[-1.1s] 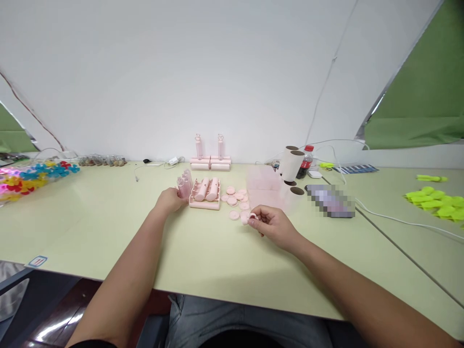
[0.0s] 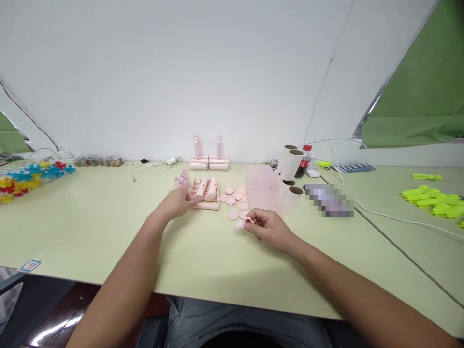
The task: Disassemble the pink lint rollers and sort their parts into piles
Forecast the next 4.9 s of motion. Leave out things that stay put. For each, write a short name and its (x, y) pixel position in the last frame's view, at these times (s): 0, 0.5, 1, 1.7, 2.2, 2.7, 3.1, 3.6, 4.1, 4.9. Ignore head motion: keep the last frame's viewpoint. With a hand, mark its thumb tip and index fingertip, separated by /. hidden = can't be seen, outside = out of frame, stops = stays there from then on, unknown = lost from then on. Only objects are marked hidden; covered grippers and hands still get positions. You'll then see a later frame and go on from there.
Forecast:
pink loop-shaped handle cap: (244, 222) (243, 225) (243, 224) (167, 196) (169, 195) hidden hidden hidden hidden hidden
pink lint roller frame: (219, 166) (219, 166) (219, 166) (219, 166) (219, 166) (219, 166) (220, 163) (255, 151) (248, 194) (222, 184)
translucent pink roller cover: hidden hidden hidden hidden hidden hidden hidden (261, 161) (262, 199) (259, 184)
clear pink roller handle: (219, 151) (219, 151) (219, 151) (219, 151) (219, 151) (219, 151) (218, 150) (227, 139) (225, 181) (197, 181)
pink loop-shaped handle cap: (219, 137) (219, 137) (219, 137) (219, 137) (219, 137) (217, 135) (214, 133) (208, 128) (205, 171) (174, 177)
left hand: (197, 204)/(188, 207) (205, 208)/(201, 209) (249, 230)/(242, 226) (171, 199)/(161, 197) (163, 180)/(158, 177) (216, 145)/(221, 131) (219, 143)/(218, 145) (203, 119)/(204, 126) (243, 200)/(241, 189) (223, 181)/(228, 186)
right hand: (243, 225)/(250, 227) (243, 226)/(249, 228) (239, 229)/(245, 230) (237, 230)/(238, 229) (236, 231)/(237, 230) (236, 233)/(235, 233) (237, 234)/(236, 234) (251, 207)/(259, 185) (257, 208)/(256, 200) (266, 189)/(273, 183)

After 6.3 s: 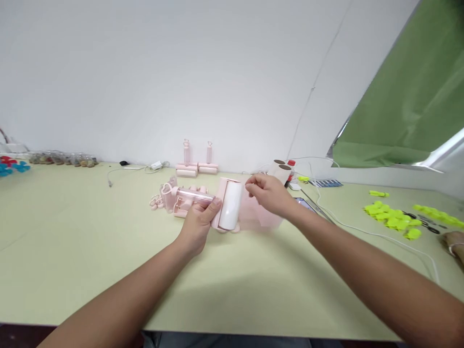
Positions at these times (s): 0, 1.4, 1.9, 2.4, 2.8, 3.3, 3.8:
pink lint roller frame: (221, 202) (218, 233) (215, 230) (196, 211) hidden hidden hidden
white adhesive paper roll: (231, 205) (237, 239) (236, 237) (245, 225) (252, 223) (248, 221) (251, 216)
round pink roll end cap: hidden (224, 229) (221, 227) (244, 215) (252, 217) (244, 213) (241, 202)
clear pink roller handle: (196, 196) (203, 248) (204, 246) (202, 234) (204, 248) (204, 235) (210, 226)
pink loop-shaped handle cap: (170, 189) (191, 249) (191, 245) (190, 256) (195, 265) (197, 246) (203, 241)
left hand: (223, 197)/(225, 205) (233, 249)/(231, 231) (226, 243)/(231, 229) (224, 211)/(220, 201) (246, 221)/(244, 215) (247, 223)/(242, 212) (248, 212)/(245, 199)
right hand: (245, 186)/(245, 191) (228, 251)/(228, 236) (227, 252)/(227, 237) (236, 238)/(240, 232) (237, 233)/(241, 219) (235, 229)/(240, 211) (239, 225)/(244, 208)

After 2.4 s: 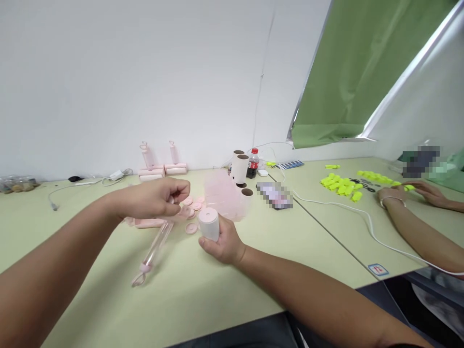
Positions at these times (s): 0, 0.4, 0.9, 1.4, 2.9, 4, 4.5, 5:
pink lint roller frame: (152, 221) hidden hidden hidden hidden (173, 218) (167, 222) (138, 214)
white adhesive paper roll: (210, 224) (212, 222) (208, 220) (212, 214) (229, 211) (195, 206) (191, 205) (154, 187)
round pink roll end cap: (208, 215) (212, 216) (204, 213) (200, 202) (210, 222) hidden hidden hidden
round pink roll end cap: hidden hidden hidden hidden hidden (216, 217) (216, 228) (204, 246)
clear pink roller handle: (157, 246) (155, 262) (155, 248) (163, 236) hidden (159, 257) (155, 256) (147, 242)
pink loop-shaped handle cap: (141, 276) (141, 286) (146, 262) (154, 255) hidden (155, 293) (151, 289) (153, 266)
left hand: (182, 215)/(176, 206) (200, 222)/(201, 216) (203, 224)/(199, 213) (203, 212)/(202, 198) (208, 229)/(213, 228) (182, 205)/(173, 214) (177, 207)/(171, 214) (135, 193)/(133, 199)
right hand: (201, 240)/(206, 233) (199, 235)/(204, 220) (198, 231)/(203, 211) (202, 226)/(207, 207) (237, 208)/(212, 210) (216, 210)/(203, 211) (218, 220)/(202, 211) (206, 250)/(202, 251)

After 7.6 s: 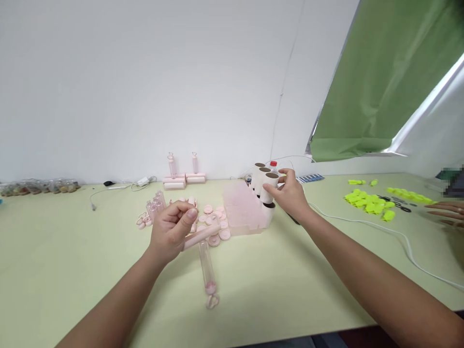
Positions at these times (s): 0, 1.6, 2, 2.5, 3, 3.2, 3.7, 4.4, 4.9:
pink lint roller frame: (201, 235) (220, 282) (148, 234) (181, 182) (170, 212) (169, 213) (171, 213) (174, 209) (174, 209)
clear pink roller handle: (207, 265) (234, 278) (236, 272) (229, 270) (228, 271) (227, 271) (228, 270) stops
left hand: (196, 211)/(195, 219) (231, 279)/(242, 271) (155, 234)/(164, 226) (179, 188)/(174, 194) (185, 207)/(177, 202) (178, 214)/(175, 203) (179, 208)/(176, 203) (183, 234)/(183, 222) (183, 232)/(185, 226)
right hand: (264, 184)/(277, 172) (238, 293)/(240, 299) (244, 291)/(251, 285) (236, 290)/(243, 282) (234, 292)/(242, 283) (232, 293)/(241, 284) (231, 291)/(241, 282) stops

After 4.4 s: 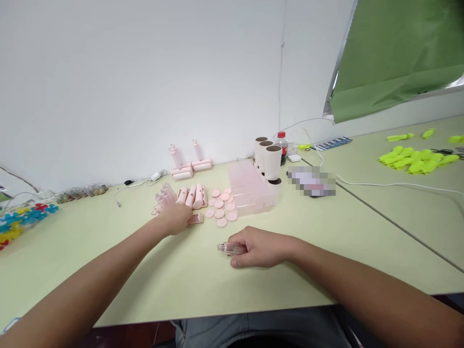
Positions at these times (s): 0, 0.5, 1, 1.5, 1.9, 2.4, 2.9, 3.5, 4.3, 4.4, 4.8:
clear pink roller handle: (232, 248) (232, 247) (251, 217) (257, 215) (252, 217) (256, 220) (251, 233) (249, 238) (226, 236) (215, 237) (160, 204)
pink loop-shaped handle cap: hidden hidden (242, 233) (231, 228) (228, 228) (222, 230) (155, 212) (156, 211) (148, 212) (148, 212) hidden
left hand: (193, 219)/(193, 209) (193, 218)/(195, 212) (245, 230)/(233, 236) (236, 230)/(235, 242) (230, 225)/(231, 242) (232, 228)/(221, 236) (157, 223)/(149, 222) (163, 220)/(158, 217) (231, 234)/(232, 232) (214, 225)/(210, 225) (158, 210)/(150, 212)
right hand: (235, 267)/(245, 259) (235, 267)/(245, 258) (247, 206)/(246, 214) (242, 222)/(239, 223) (253, 207)/(246, 215) (240, 228)/(237, 229) (234, 248)/(235, 241) (235, 256)/(233, 245) (230, 259)/(238, 254) (230, 258)/(229, 248) (230, 255)/(228, 248)

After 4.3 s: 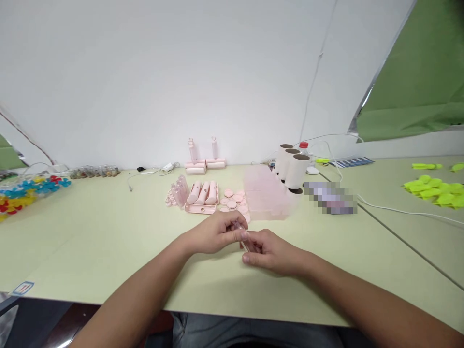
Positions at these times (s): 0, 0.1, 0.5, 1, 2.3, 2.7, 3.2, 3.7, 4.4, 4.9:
clear pink roller handle: (243, 237) (233, 236) (175, 194) (175, 195) (176, 195) (176, 195) hidden hidden hidden hidden
pink lint roller with clear handle: (195, 163) (195, 163) (195, 163) (195, 163) (195, 163) (195, 163) (195, 163) (197, 155) (248, 195) (229, 209)
translucent pink roller cover: hidden hidden hidden hidden hidden hidden hidden hidden (279, 198) (257, 208)
left hand: (251, 235)/(248, 233) (233, 223)/(227, 223) (172, 200)/(164, 201) (177, 205)/(171, 198) (240, 243)/(237, 243) (232, 217)/(231, 221) (193, 147)/(190, 137) (191, 138)/(190, 138) (206, 188)/(198, 193) (245, 213)/(237, 222)
right hand: (243, 261)/(250, 257) (244, 260)/(241, 249) (243, 257)/(239, 250) (244, 259)/(238, 251) (246, 264)/(242, 256) (245, 268)/(237, 256) (244, 269)/(234, 254) (243, 269)/(234, 254) (269, 214)/(264, 203) (253, 223)/(246, 214)

